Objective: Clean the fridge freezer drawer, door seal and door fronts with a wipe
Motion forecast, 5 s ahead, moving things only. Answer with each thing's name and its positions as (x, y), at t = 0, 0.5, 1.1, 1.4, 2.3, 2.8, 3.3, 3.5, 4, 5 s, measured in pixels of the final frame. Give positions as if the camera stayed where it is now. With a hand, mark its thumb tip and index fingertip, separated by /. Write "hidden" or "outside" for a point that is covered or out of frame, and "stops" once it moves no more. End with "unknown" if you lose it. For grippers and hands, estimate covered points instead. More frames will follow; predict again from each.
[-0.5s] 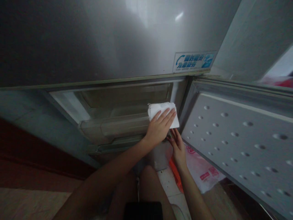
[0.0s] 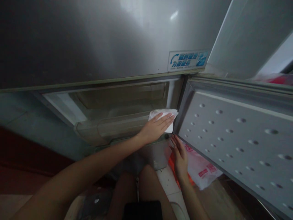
white wipe: (163, 119) (160, 134) (159, 135) (159, 135) (161, 134) (162, 132) (163, 126) (164, 131) (163, 129) (122, 153)
left hand: (165, 127)/(174, 119) (157, 138)/(167, 133) (158, 138)/(165, 135) (160, 141)/(166, 138) (160, 139)/(166, 136) (161, 138)/(165, 136) (164, 132)/(167, 131) (162, 137)/(167, 135) (163, 134)/(166, 132) (115, 156)/(119, 148)
right hand: (174, 144)/(175, 136) (182, 136)/(179, 124) (171, 118)/(161, 108) (171, 118)/(161, 107) (173, 117)/(161, 107) (173, 118)/(161, 107) (173, 118)/(161, 107) (173, 117)/(162, 108) (173, 117)/(162, 108) (168, 116)/(161, 108)

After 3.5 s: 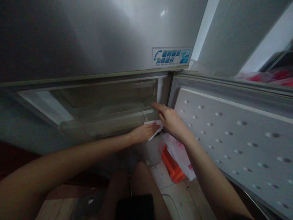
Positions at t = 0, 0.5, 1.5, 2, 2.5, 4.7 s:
white wipe: (154, 128) (153, 126) (112, 151) (97, 148) (83, 146) hidden
left hand: (152, 134)/(158, 131) (153, 131)/(157, 129) (104, 155)/(109, 147) unknown
right hand: (161, 114)/(151, 105) (161, 114)/(151, 106) (157, 113)/(150, 105) (137, 119)/(134, 108) (136, 119)/(135, 108) (135, 117)/(134, 108)

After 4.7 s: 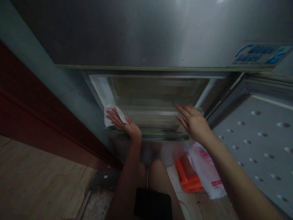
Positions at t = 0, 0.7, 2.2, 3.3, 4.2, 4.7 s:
white wipe: hidden (152, 116) (130, 112) (115, 112) (122, 133) (114, 114)
right hand: (177, 116)/(175, 106) (202, 116)/(196, 106) (204, 113)/(197, 105) stops

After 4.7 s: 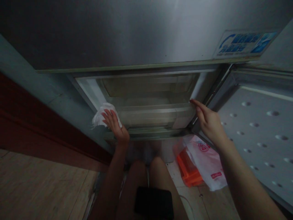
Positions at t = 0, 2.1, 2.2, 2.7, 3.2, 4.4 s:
white wipe: (106, 116) hidden (166, 133) (160, 121) (132, 118) (131, 118)
left hand: (121, 121)/(110, 110) (140, 150)/(141, 146) (127, 138)/(130, 135) (121, 108)/(125, 107) stops

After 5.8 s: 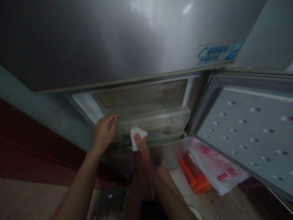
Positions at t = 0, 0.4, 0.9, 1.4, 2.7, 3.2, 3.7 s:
white wipe: (138, 137) (165, 132) (152, 126) (137, 127) (161, 131) (159, 127) (134, 128)
right hand: (138, 148)/(135, 136) (162, 143)/(166, 132) (147, 133)/(147, 122) (134, 135)/(126, 130) (164, 138)/(158, 129) (158, 135)/(153, 126) (132, 136)/(125, 131)

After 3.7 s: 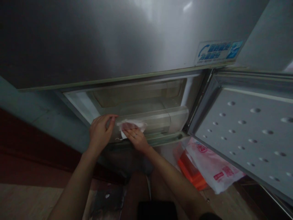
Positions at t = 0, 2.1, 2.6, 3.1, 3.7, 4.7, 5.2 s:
white wipe: (131, 128) hidden (125, 129) (143, 129) (163, 129) (167, 129) (164, 143)

